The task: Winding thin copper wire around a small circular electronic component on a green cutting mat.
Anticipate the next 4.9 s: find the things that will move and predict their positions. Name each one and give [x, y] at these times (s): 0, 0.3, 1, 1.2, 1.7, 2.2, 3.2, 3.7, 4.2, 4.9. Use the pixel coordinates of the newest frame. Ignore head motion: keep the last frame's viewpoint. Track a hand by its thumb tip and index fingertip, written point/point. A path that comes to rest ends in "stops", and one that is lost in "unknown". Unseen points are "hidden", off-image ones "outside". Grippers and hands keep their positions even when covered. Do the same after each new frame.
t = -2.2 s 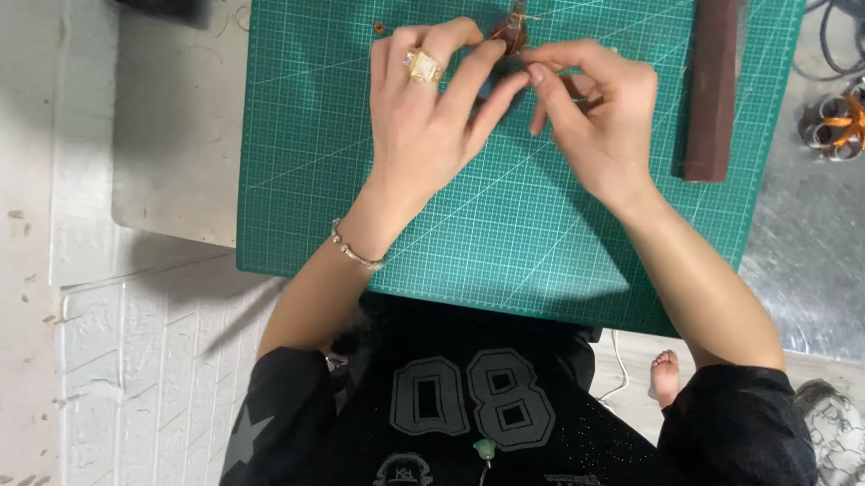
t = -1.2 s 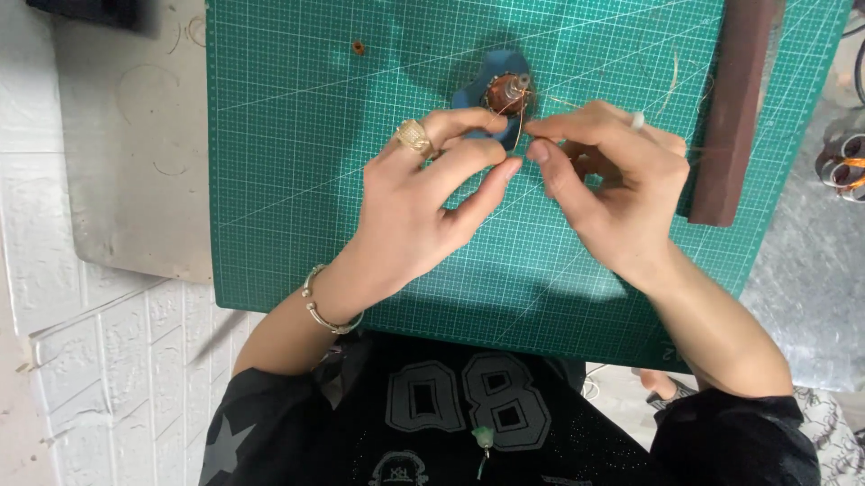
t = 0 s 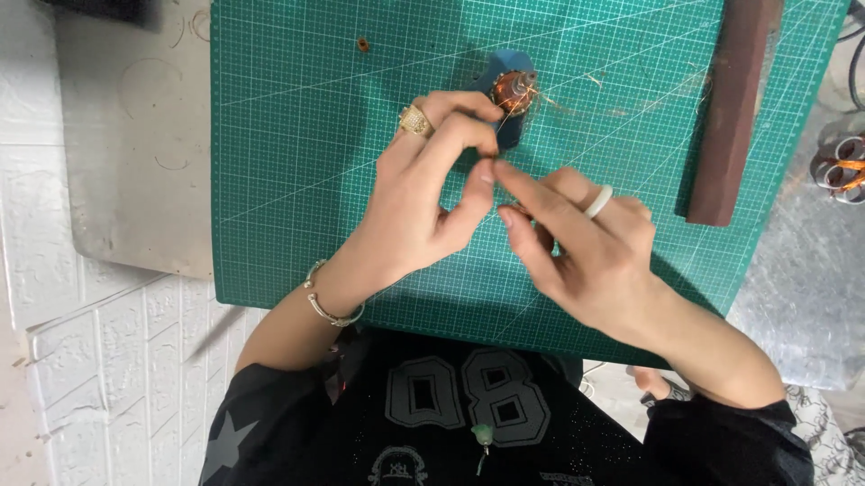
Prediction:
thin copper wire: [495, 146] [493, 150] [488, 108] [498, 130] [505, 146] [518, 149] [607, 106] [617, 169] [557, 207] [532, 111]
copper-wound circular component on blue base: [511, 97] [511, 97] [511, 97] [511, 97] [511, 97] [511, 97] [511, 97] [511, 97] [514, 118] [512, 118]
left hand: [488, 158]/[491, 159] [509, 159]/[499, 160] [461, 136]/[480, 132] [473, 151]/[494, 139] [495, 165]/[498, 143] [489, 182]/[485, 201] [299, 129]/[319, 179] [450, 158]/[438, 107] [505, 103]/[510, 111] [505, 98]/[505, 106]
right hand: [505, 213]/[506, 167] [482, 253]/[478, 227] [520, 174]/[509, 143] [515, 165]/[514, 137] [519, 155]/[487, 126] [538, 131]/[526, 143] [706, 144]/[698, 171] [627, 190]/[625, 203] [568, 266]/[561, 270] [530, 120]/[535, 112]

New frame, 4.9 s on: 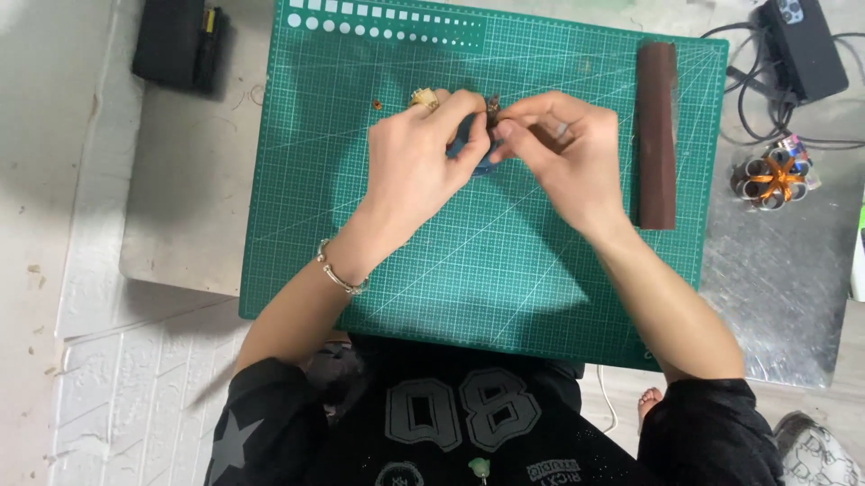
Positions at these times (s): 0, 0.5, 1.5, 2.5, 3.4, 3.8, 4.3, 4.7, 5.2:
thin copper wire: [497, 120] [477, 110] [495, 110] [494, 106] [542, 149] [584, 203] [528, 208] [501, 123] [468, 126]
left hand: [479, 112]/[479, 118] [451, 122]/[449, 131] [236, 227]/[239, 233] [483, 113]/[481, 103] [488, 100]/[493, 103] [484, 98]/[488, 103] [484, 125]/[482, 121] [488, 152]/[477, 154] [467, 176]/[464, 183]
right hand: [497, 127]/[500, 121] [494, 111]/[490, 127] [509, 107]/[504, 125] [499, 108]/[502, 113] [660, 255]/[653, 262] [733, 324]/[727, 328] [566, 259]/[556, 259] [511, 128]/[510, 117] [497, 103]/[500, 110]

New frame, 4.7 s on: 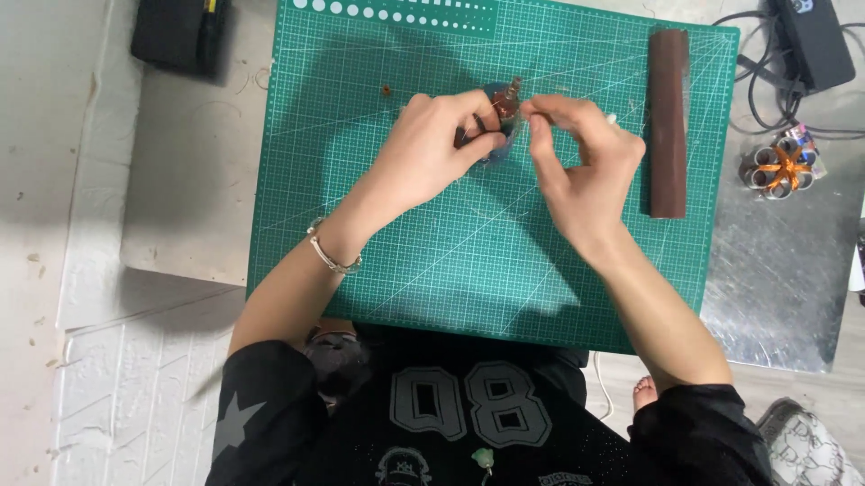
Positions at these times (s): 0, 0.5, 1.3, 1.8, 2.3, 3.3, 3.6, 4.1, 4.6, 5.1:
thin copper wire: [522, 108] [487, 112] [517, 92] [525, 92] [547, 162] [544, 197] [499, 109] [533, 206] [502, 236] [493, 143]
left hand: [506, 138]/[494, 140] [485, 163]/[481, 170] [429, 116]/[407, 81] [516, 89]/[518, 81] [515, 92]/[517, 79] [497, 127]/[498, 113] [486, 128]/[493, 122] [505, 167]/[510, 172] [512, 211]/[521, 230] [449, 186]/[454, 170]
right hand: [534, 114]/[533, 102] [517, 88]/[521, 96] [524, 98]/[518, 99] [527, 99]/[528, 115] [571, 206]/[577, 225] [595, 301]/[590, 290] [563, 144]/[552, 117] [551, 278]/[542, 262] [503, 373]/[486, 320] [566, 156]/[537, 142]

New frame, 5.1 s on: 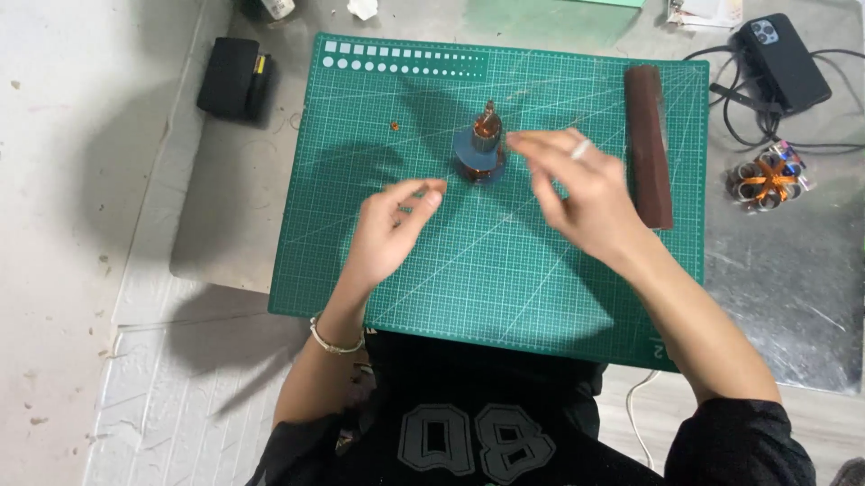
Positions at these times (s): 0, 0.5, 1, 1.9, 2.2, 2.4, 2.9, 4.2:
thin copper wire: [473, 155] [510, 130] [509, 162] [448, 126] [448, 131] [447, 131] [442, 129] [469, 143]
left hand: [439, 193]/[446, 183] [499, 138]/[493, 108] [501, 135]/[506, 127] [431, 122]/[445, 119] [435, 127]/[447, 127] [432, 131]/[444, 129] [429, 124]/[441, 126] [455, 162]/[467, 164]
right hand: [532, 161]/[505, 149] [528, 160]/[515, 151] [560, 147]/[551, 128] [530, 336]/[523, 362] [468, 246]/[463, 288] [492, 245]/[485, 280] [495, 373]/[524, 391] [508, 163]/[505, 153]

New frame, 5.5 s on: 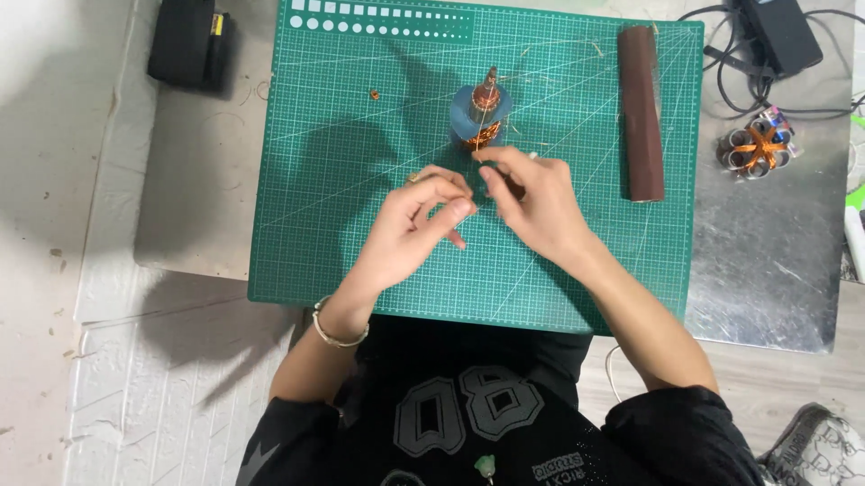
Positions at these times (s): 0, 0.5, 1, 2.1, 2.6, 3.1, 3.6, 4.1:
thin copper wire: [480, 142] [490, 150] [485, 148] [484, 145] [499, 154] [489, 133] [473, 130] [448, 140]
left hand: [466, 208]/[477, 211] [413, 189]/[433, 194] [389, 205]/[408, 209] [485, 122]/[488, 129] [501, 127]/[499, 145] [485, 131]/[489, 146] [465, 128]/[466, 146] [417, 168]/[428, 175]
right hand: [488, 171]/[475, 161] [504, 180]/[487, 168] [500, 185]/[482, 166] [496, 186]/[484, 166] [495, 191]/[488, 160] [488, 211]/[473, 189] [553, 151]/[554, 147] [596, 148]/[583, 147]

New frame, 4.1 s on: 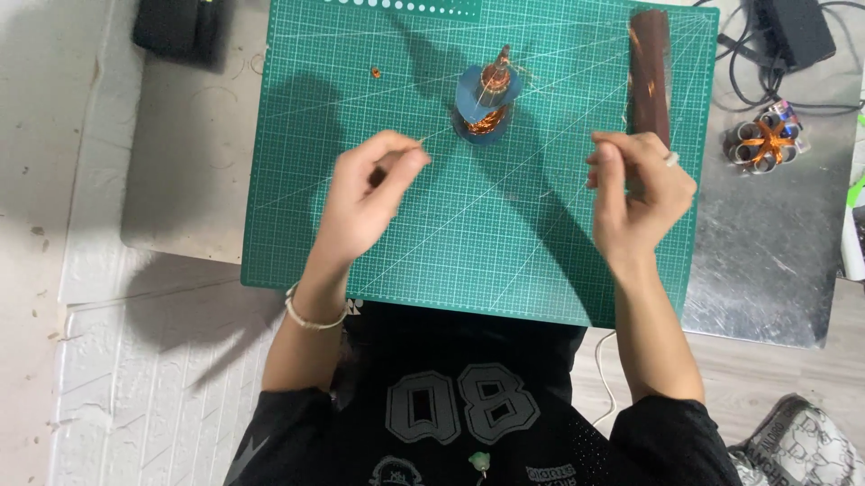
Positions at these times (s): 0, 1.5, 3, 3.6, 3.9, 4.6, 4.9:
thin copper wire: [453, 126] [542, 149] [536, 139] [514, 179] [504, 177] stops
left hand: [420, 155]/[431, 162] [309, 218]/[328, 224] outside outside [517, 421]/[522, 398] outside outside
right hand: [607, 139]/[593, 138] [751, 236]/[729, 229] [566, 201]/[562, 187] [538, 254]/[529, 245] [514, 288]/[533, 251] [515, 274]/[509, 266] [514, 271]/[507, 266]

